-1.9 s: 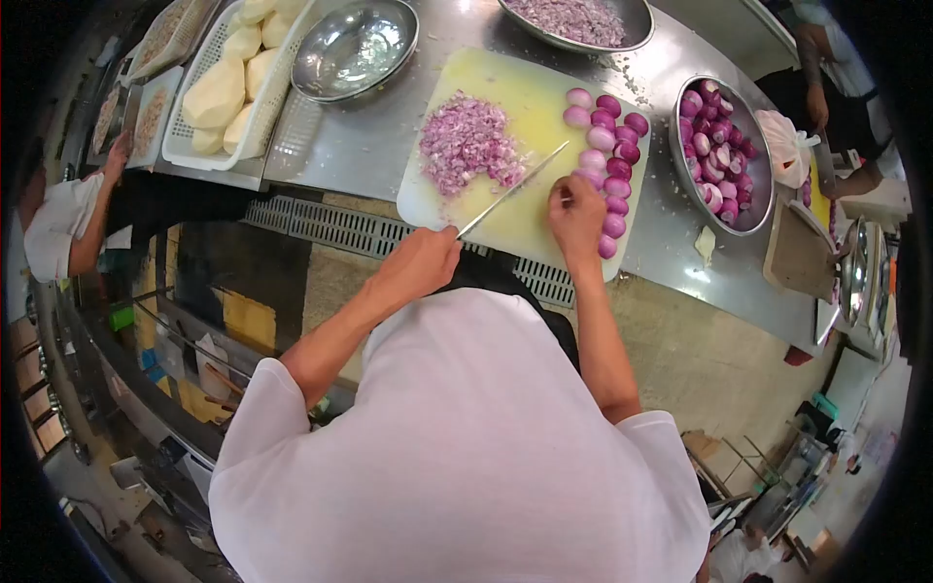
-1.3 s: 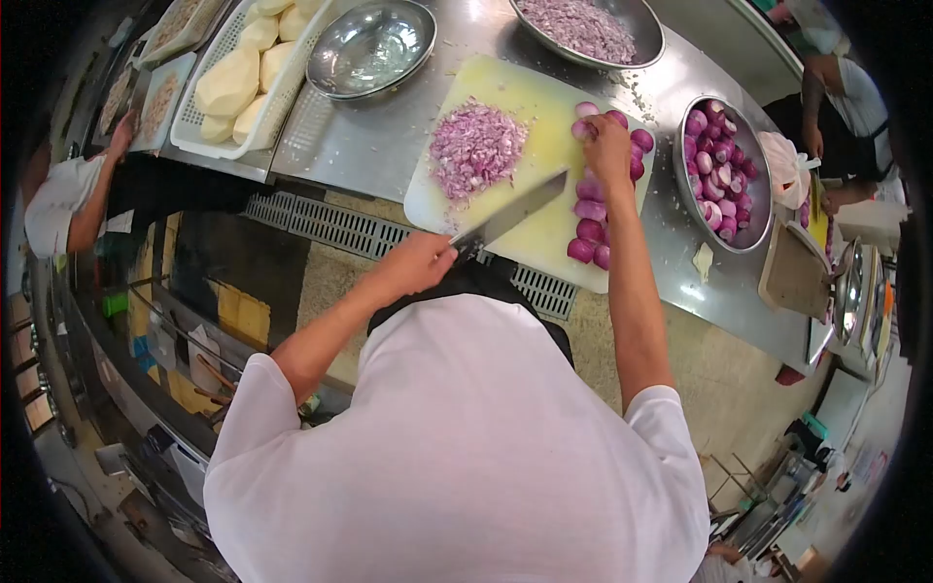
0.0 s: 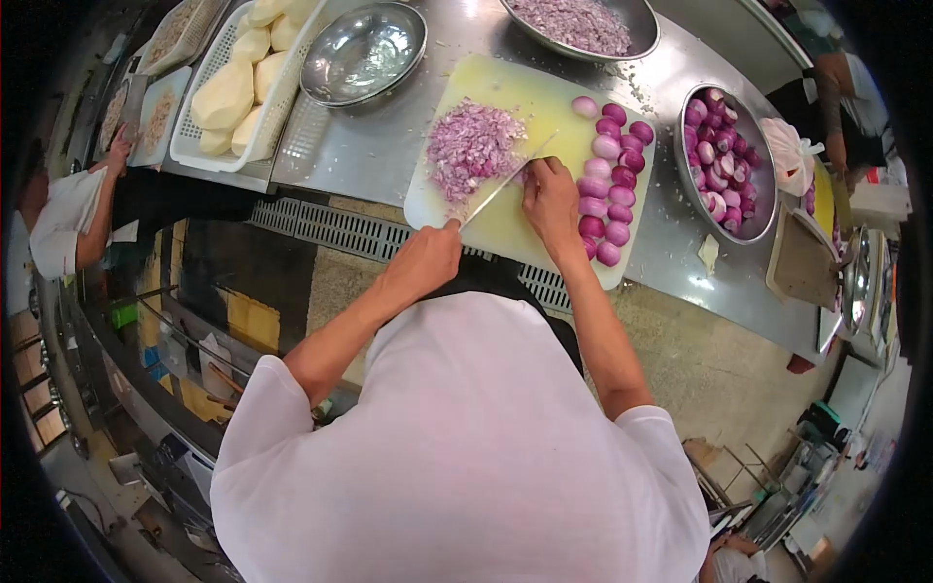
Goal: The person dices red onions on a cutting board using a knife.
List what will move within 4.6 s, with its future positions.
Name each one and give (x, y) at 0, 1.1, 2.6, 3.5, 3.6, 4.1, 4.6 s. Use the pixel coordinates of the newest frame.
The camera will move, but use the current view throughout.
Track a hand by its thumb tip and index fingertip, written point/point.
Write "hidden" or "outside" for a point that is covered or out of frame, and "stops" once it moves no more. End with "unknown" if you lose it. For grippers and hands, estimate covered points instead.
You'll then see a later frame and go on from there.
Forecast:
kitchen knife: (503, 185) (519, 181) (511, 187) (505, 190) (506, 187) (518, 194) (526, 204)
left hand: (458, 234)/(451, 229) (462, 236)/(454, 240) (459, 234)/(452, 238) (456, 240)/(449, 239) (454, 240)/(448, 241) (462, 246)/(453, 248) (468, 251)/(458, 255)
right hand: (531, 174)/(531, 164) (535, 179)/(536, 169) (536, 181)/(533, 174) (532, 183)/(532, 181) (534, 184)/(533, 180) (541, 191)/(539, 186) (595, 180)/(595, 176)

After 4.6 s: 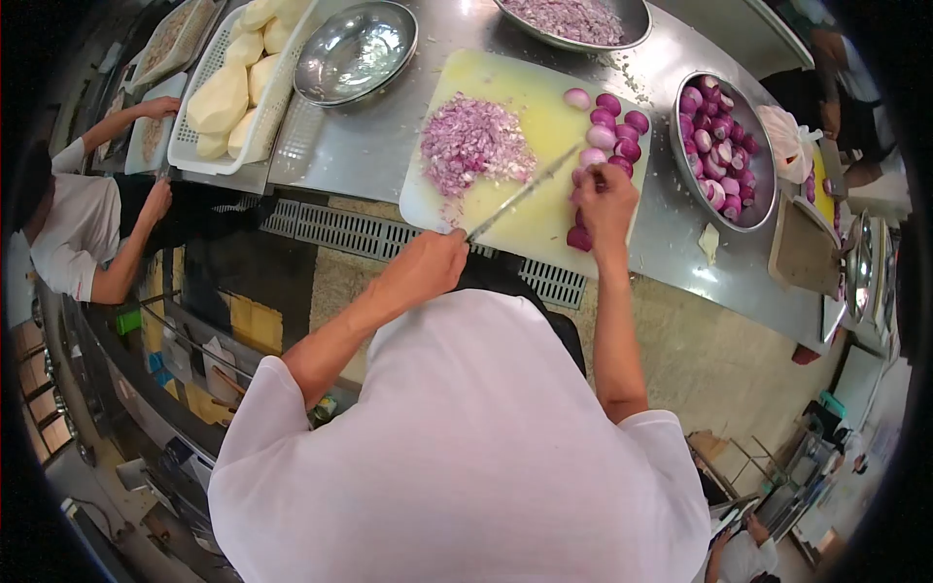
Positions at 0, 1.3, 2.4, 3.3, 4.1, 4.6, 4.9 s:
kitchen knife: (520, 195) (500, 165) (507, 178) (514, 187) (513, 193) (499, 177) (512, 183)
pale red onion half: (576, 99) (518, 165) (520, 172) stops
left hand: (463, 245)/(453, 249) (461, 219)/(455, 217) (456, 231)/(450, 228) (457, 243)/(452, 239) (452, 243)/(447, 242) (448, 231)/(443, 227) (453, 240)/(448, 237)
right hand: (590, 170)/(590, 166) (527, 161)/(525, 153) (529, 172)/(527, 163) (533, 179)/(533, 171) stops

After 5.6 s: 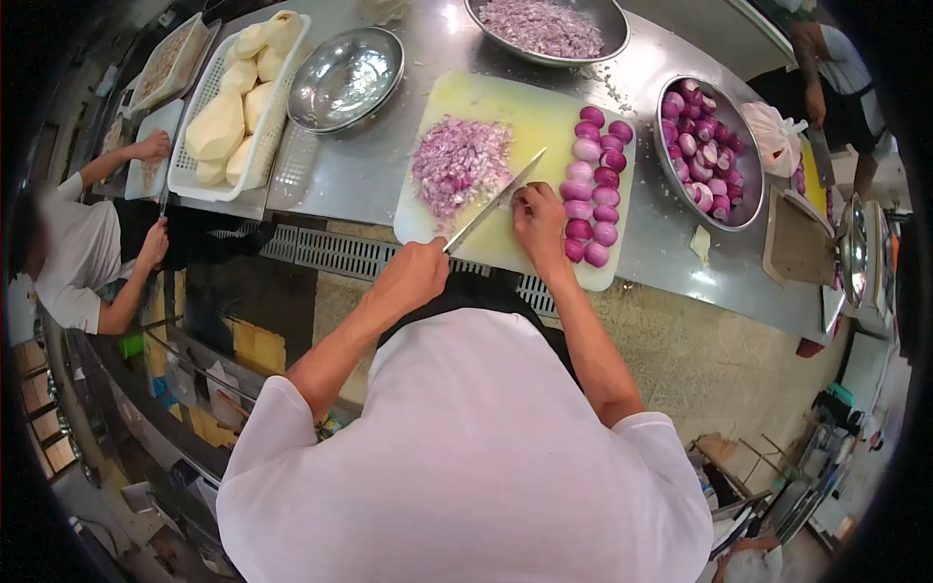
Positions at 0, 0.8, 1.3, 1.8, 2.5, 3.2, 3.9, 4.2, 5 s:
kitchen knife: (494, 201) (499, 205) (500, 206) (501, 206) (506, 207) (508, 205) (465, 179) (486, 175) (495, 187)
peeled red onion half: (577, 210) (577, 210) (577, 210) (577, 210) (577, 210) (570, 208) (520, 206) (502, 190) (506, 194)
light purple onion half: (576, 191) (576, 191) (576, 191) (576, 191) (576, 191) (570, 189) (555, 185) stops
left hand: (444, 254)/(437, 254) (444, 261)/(439, 262) (449, 260)/(441, 260) (448, 259)/(439, 262) (453, 258)/(444, 261) (452, 260)/(443, 262) (429, 230)/(423, 229) (443, 232)/(438, 230) (441, 248)/(437, 243)
right hand: (523, 198)/(521, 189) (522, 197)/(521, 194) (522, 197)/(522, 192) (524, 199)/(522, 194) (526, 202)/(526, 198) (579, 192)/(581, 188) (532, 203)/(534, 194) (512, 188)/(509, 181) (517, 193)/(513, 184)

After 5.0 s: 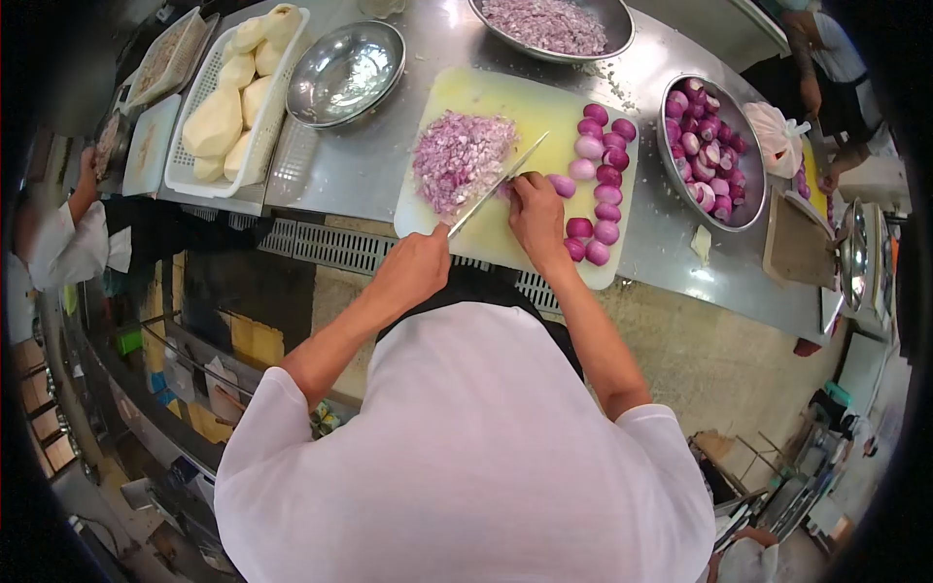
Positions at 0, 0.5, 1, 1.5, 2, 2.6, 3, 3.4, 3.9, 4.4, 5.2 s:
kitchen knife: (497, 185) (498, 187) (498, 188) (499, 193) (499, 197) (494, 187) (496, 185) (497, 192) (496, 195) (491, 196) (519, 174)
left hand: (442, 245)/(438, 241) (443, 246)/(439, 239) (443, 248)/(441, 241) (444, 254)/(441, 247) (444, 257)/(440, 251) (440, 250)/(438, 245) (440, 245)/(439, 237) (441, 253)/(440, 246) (442, 253)/(439, 248) (439, 254)/(435, 253) (474, 225)/(471, 225)

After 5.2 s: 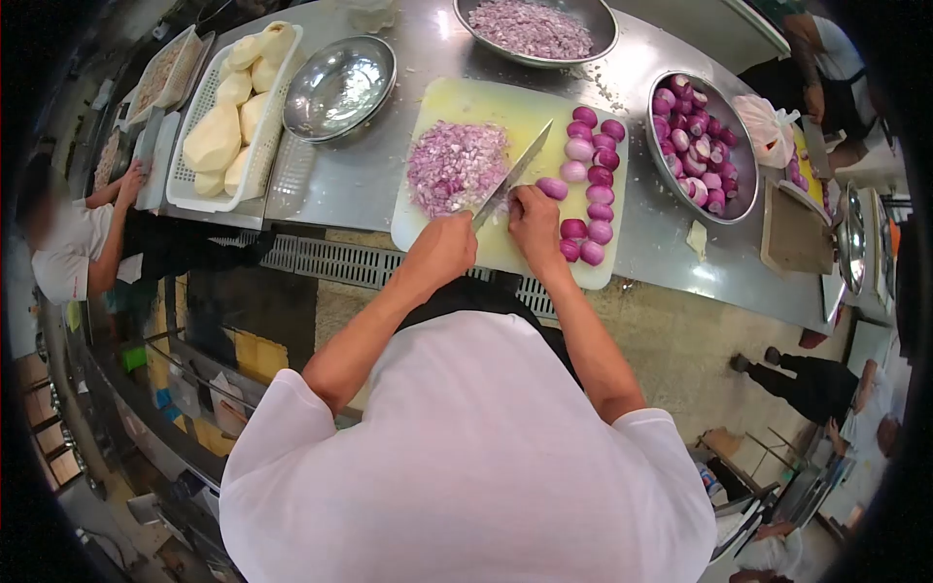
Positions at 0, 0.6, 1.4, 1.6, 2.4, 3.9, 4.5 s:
light purple onion half: (551, 188) (551, 188) (510, 183) stops
left hand: (469, 230)/(466, 230) (489, 219)/(480, 223) (457, 224)/(453, 217) (456, 230)/(456, 219) (451, 247)/(449, 240) stops
right hand: (520, 199)/(517, 195) (527, 197)/(525, 194) (519, 183)/(518, 173) (519, 179)/(515, 171) (522, 187)/(518, 175) (526, 192)/(523, 180) (528, 192)/(528, 183)

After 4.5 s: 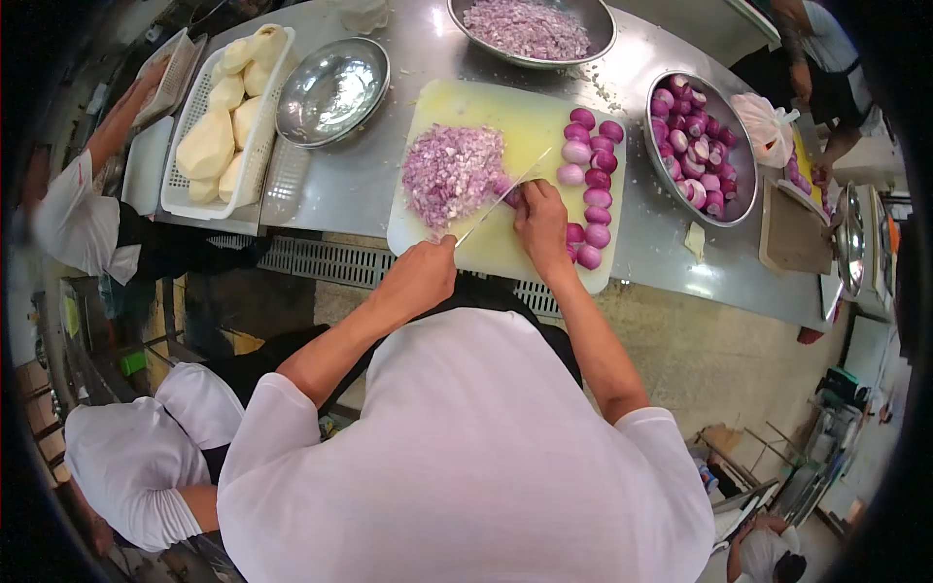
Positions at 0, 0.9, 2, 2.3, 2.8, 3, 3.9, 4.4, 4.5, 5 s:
kitchen knife: (500, 198) (494, 184) (518, 182) (522, 177) (504, 168) (514, 168) (527, 168) stops
left hand: (446, 260)/(445, 254) (443, 246)/(442, 240) (469, 236)/(465, 238) (475, 229)/(472, 230) (463, 225)/(459, 225) (472, 225)/(468, 224) (491, 227)/(485, 225) (498, 224)/(491, 223) stops
right hand: (525, 197)/(524, 188) (524, 201)/(521, 191) (528, 193)/(524, 187) (528, 191)/(525, 186) (526, 196)/(523, 188) (519, 199)/(518, 191) (525, 200)/(522, 195) (527, 201)/(525, 196) (528, 199)/(527, 195) (546, 199)/(543, 195)

